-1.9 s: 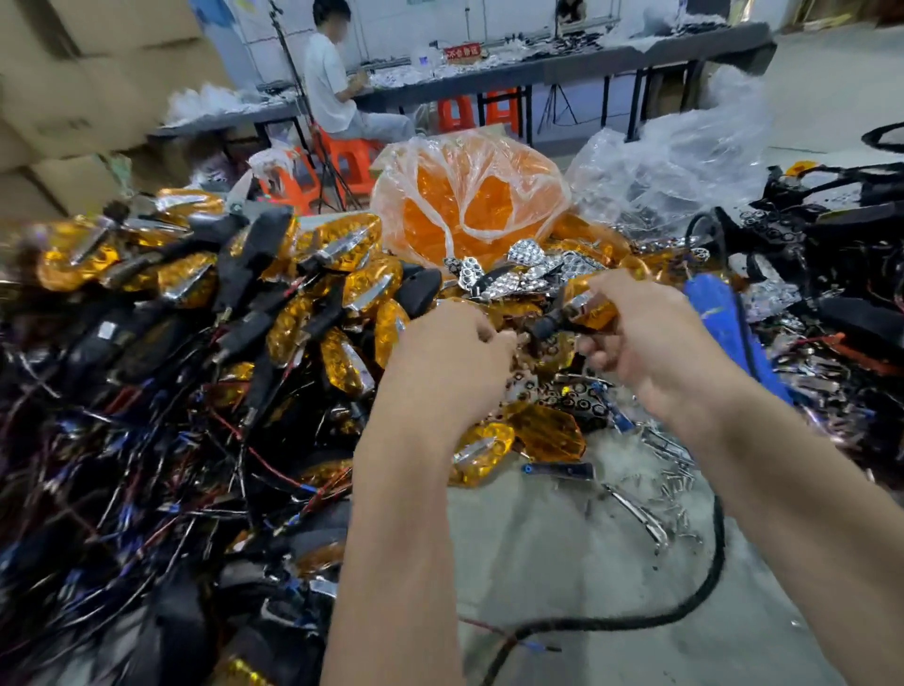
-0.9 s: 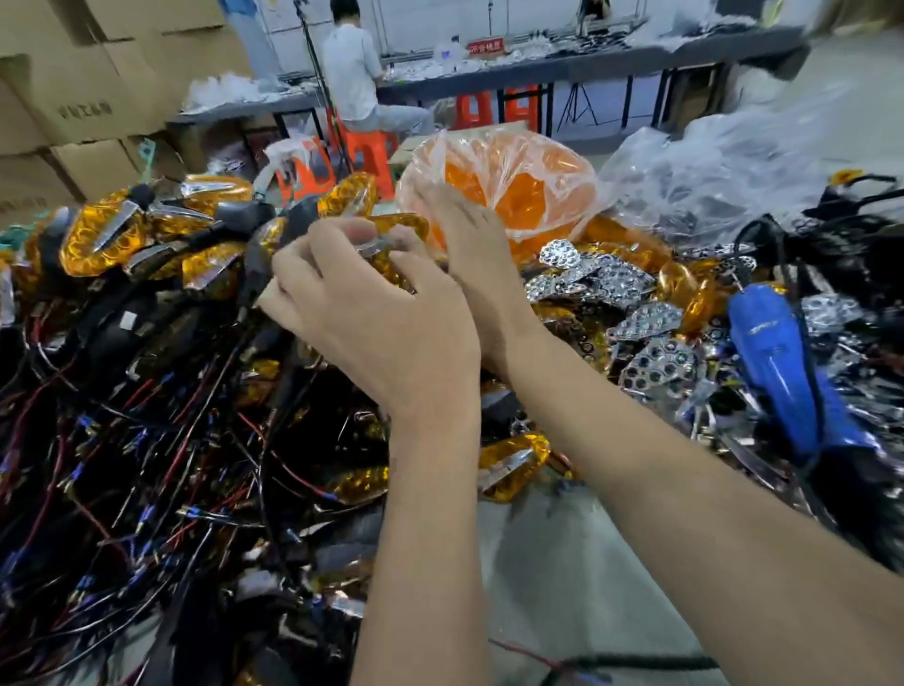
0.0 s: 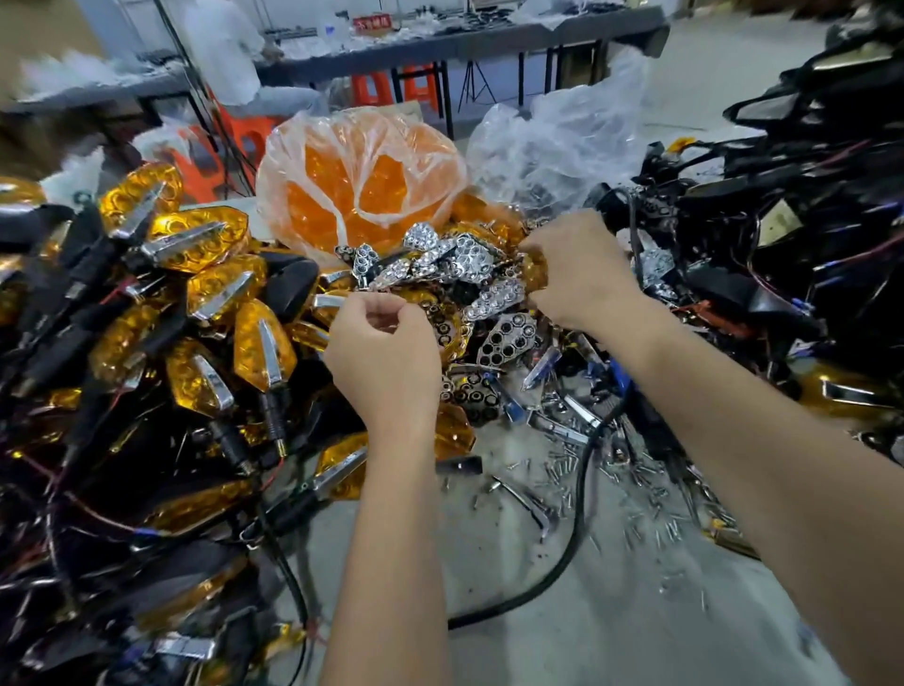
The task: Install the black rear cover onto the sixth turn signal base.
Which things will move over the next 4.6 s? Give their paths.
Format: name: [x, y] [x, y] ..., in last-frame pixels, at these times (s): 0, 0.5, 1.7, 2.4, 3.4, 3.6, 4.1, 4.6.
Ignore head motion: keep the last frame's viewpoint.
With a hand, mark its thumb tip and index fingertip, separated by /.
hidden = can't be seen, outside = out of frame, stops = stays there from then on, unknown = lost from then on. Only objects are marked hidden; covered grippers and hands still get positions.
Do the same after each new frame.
orange lens: [534, 267] [546, 237] [442, 316] [456, 304] [464, 311] [466, 311] [458, 306] [446, 296]
chrome trim strip: hidden hidden [527, 271] [495, 300] [492, 318] [493, 321] [484, 316] [476, 327]
left hand: [398, 309]/[406, 305] [449, 303]/[456, 303] [430, 302]/[433, 306] [432, 296]/[450, 296] [448, 287]/[472, 280] [447, 290]/[473, 280] [443, 289]/[469, 281] [474, 283]/[473, 296]
right hand: [534, 290]/[525, 256] [543, 253]/[541, 239] [530, 285]/[520, 290] [500, 308]/[490, 308] [498, 320]/[488, 319] [500, 319]/[485, 319] [490, 318]/[482, 320] [475, 320]/[482, 306]

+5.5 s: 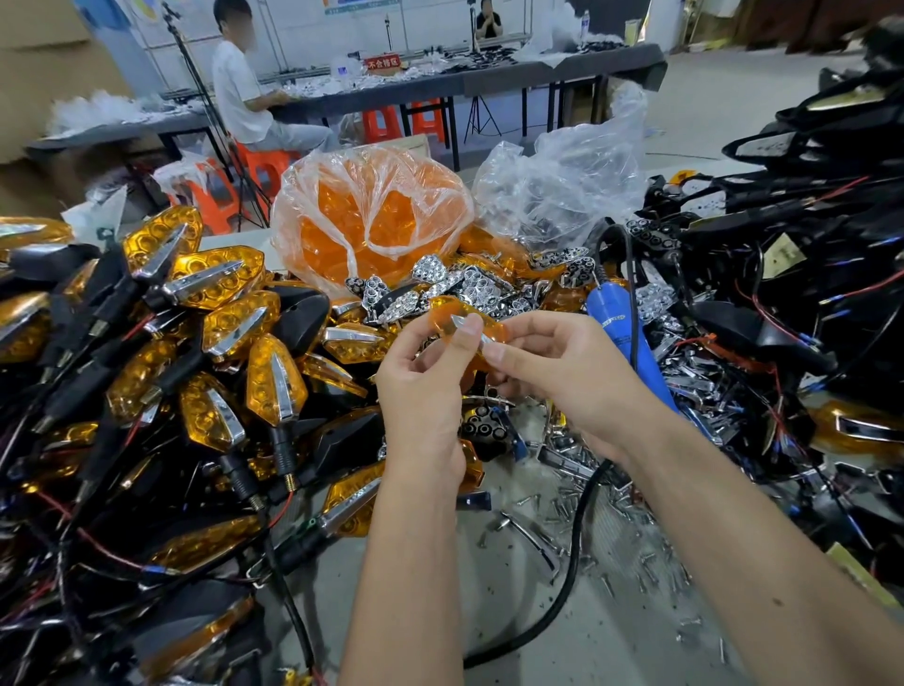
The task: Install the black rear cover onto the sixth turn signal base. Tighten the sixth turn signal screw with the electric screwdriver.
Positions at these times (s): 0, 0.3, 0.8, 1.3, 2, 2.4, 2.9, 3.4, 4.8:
orange lens: [463, 327] [467, 326] [470, 320] [487, 360] [544, 517] [533, 499] stops
black turn signal base with LED board and cable: hidden hidden hidden hidden hidden hidden [794, 251] [780, 258] [584, 266]
left hand: [483, 318]/[467, 311] [486, 331]/[464, 312] [482, 322]/[476, 305] [481, 351]/[498, 333] [402, 324]/[424, 332] [485, 308]/[502, 317] [727, 260]/[750, 266] [748, 292]/[774, 293] [565, 247]/[593, 262]
right hand: [487, 350]/[487, 344] [479, 353]/[492, 344] [482, 347]/[495, 335] [518, 323]/[516, 329] [508, 465]/[514, 461] [526, 363]/[531, 369] [810, 196]/[805, 200] [821, 270]/[780, 226] [603, 277]/[587, 271]

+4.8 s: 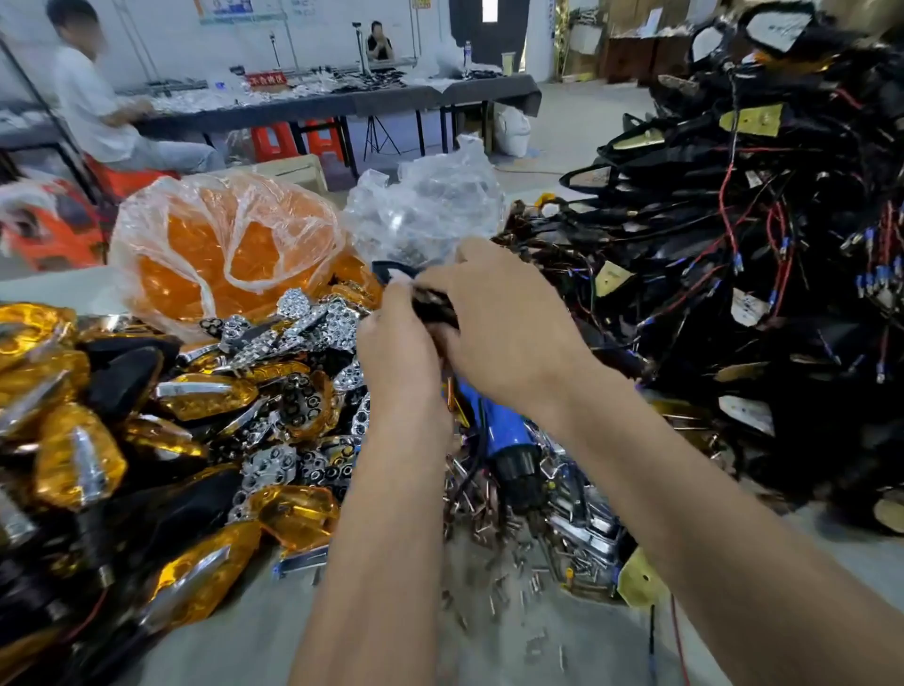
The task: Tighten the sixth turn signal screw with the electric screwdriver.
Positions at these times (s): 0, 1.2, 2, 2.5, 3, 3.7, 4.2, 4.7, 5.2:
black turn signal base with LED board and cable: [424, 300] [350, 398] [370, 391] [367, 390] [380, 429] [377, 420] [381, 440] stops
left hand: [405, 282]/[430, 296] [323, 379]/[358, 411] [367, 399]/[363, 400] [367, 404]/[365, 402] [379, 409]/[383, 382] [366, 401]/[381, 377] [371, 406]/[395, 388] [320, 365]/[372, 362] [341, 421]/[350, 394]
right hand: [437, 311]/[425, 305] [351, 364]/[348, 351] [359, 350]/[375, 361] [359, 351]/[375, 359] [356, 390]/[369, 395] [370, 383]/[369, 390] [375, 401]/[374, 403] [369, 403]/[366, 406] [366, 400]/[364, 405]

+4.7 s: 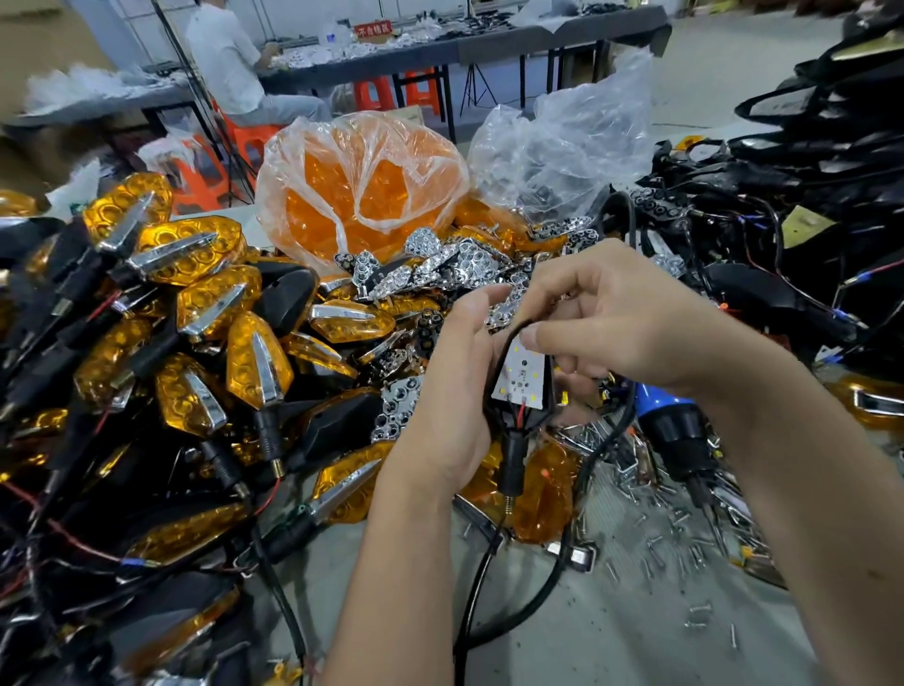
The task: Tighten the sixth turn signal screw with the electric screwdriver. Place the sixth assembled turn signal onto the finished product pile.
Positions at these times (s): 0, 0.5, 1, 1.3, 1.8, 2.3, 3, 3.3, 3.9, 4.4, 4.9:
black turn signal base with LED board and cable: [520, 379] [524, 376] [535, 377] [506, 362] [371, 349] [393, 349] [439, 344] [446, 353] [457, 336] stops
perforated chrome reflector: hidden hidden hidden hidden hidden [467, 352] [478, 280] [454, 331] [523, 310] [552, 327] [528, 316]
left hand: [483, 292]/[528, 296] [496, 354]/[503, 328] [527, 345]/[547, 351] [501, 334]/[525, 332] [350, 333]/[374, 324] [370, 331]/[391, 327] [426, 330]/[456, 322] [425, 331]/[448, 315] [448, 322]/[478, 311] [447, 324]/[477, 312] [449, 319]/[471, 300]
right hand: [523, 338]/[524, 340] [522, 335]/[523, 338] [528, 333]/[526, 331] [513, 298]/[507, 301] [471, 388]/[419, 332] [454, 362]/[488, 328] [496, 300]/[503, 313] [470, 358]/[473, 359] [551, 323]/[570, 342] [539, 309]/[540, 288] [531, 293]/[494, 283]

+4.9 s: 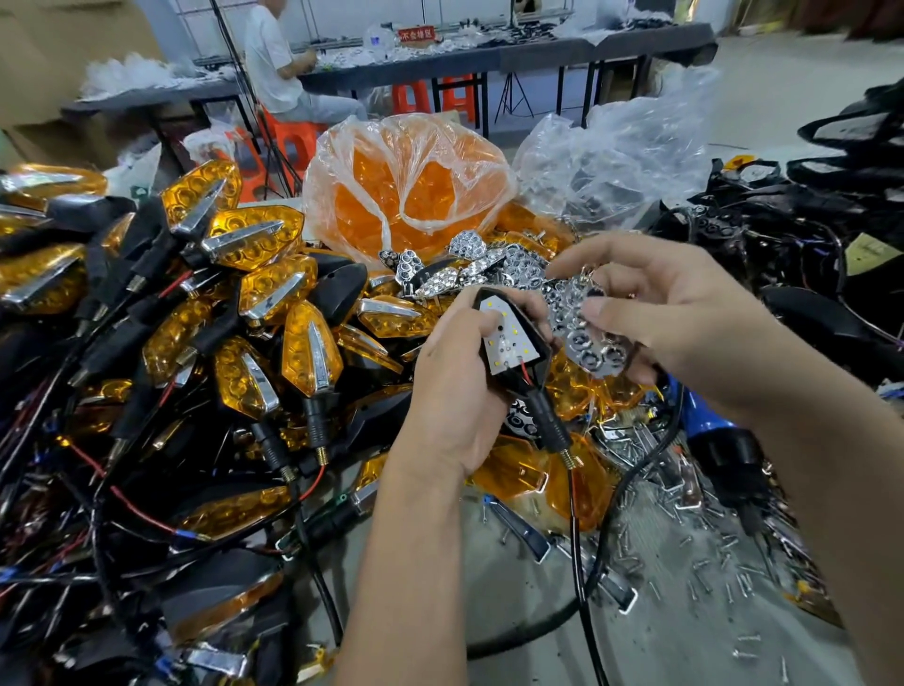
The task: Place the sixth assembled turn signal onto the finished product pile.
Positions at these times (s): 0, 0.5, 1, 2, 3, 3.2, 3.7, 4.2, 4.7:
black turn signal base with LED board and cable: [510, 337] [516, 333] [520, 336] [533, 358] [523, 331] [537, 333] [566, 309] [546, 318] [525, 317]
perforated chrome reflector: [585, 325] [572, 334] [578, 333] [537, 347] [523, 321] [538, 327] [566, 301] [545, 311] [522, 310]
left hand: [502, 323]/[527, 306] [504, 320]/[542, 298] [512, 324]/[543, 308] [523, 315]/[557, 306] [498, 309]/[521, 285] [508, 328]/[527, 292] [515, 284]/[542, 265] [516, 302]/[532, 310] [495, 261]/[551, 265]
right hand: [588, 303]/[554, 290] [513, 341]/[522, 356] [527, 341]/[524, 356] [553, 348]/[515, 297] [532, 329]/[531, 347] [549, 333]/[546, 341] [575, 306]/[574, 314] [555, 319]/[569, 331] [524, 313]/[545, 334]

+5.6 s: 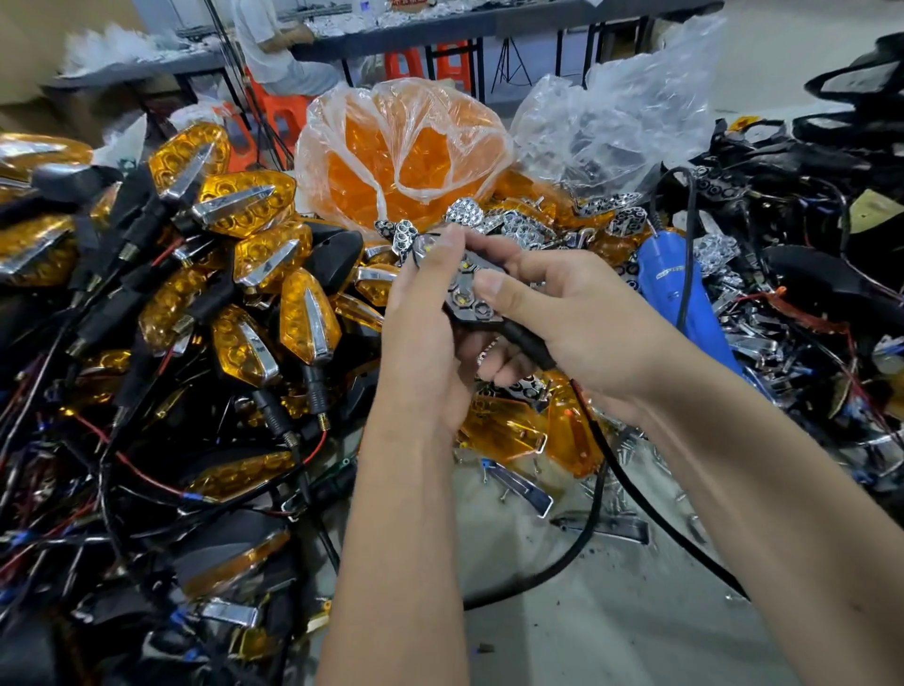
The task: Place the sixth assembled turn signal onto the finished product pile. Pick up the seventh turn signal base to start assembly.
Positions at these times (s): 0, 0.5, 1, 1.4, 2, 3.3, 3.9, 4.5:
black turn signal base with LED board and cable: [469, 291] [460, 304] [452, 323] [444, 330] [410, 330] [473, 337] [492, 344] [529, 355]
perforated chrome reflector: [465, 283] [459, 297] [449, 316] [439, 323] [402, 318] [465, 319] [480, 309] hidden
orange lens with chrome trim: [503, 426] [503, 426] [503, 426] [503, 426] [510, 406] [526, 269] [532, 302] [550, 306]
left hand: [451, 235]/[485, 252] [456, 255]/[471, 260] [412, 229]/[448, 287] [409, 243]/[436, 292] [384, 255]/[405, 292] [465, 283]/[476, 299] [501, 301]/[508, 307] [553, 316]/[576, 309]
right hand: [479, 281]/[462, 288] [477, 311]/[482, 337] [473, 341]/[477, 350] [469, 339]/[508, 357] [514, 381]/[536, 386] [509, 252]/[527, 211] [515, 272]/[507, 272] [540, 249]/[525, 250]

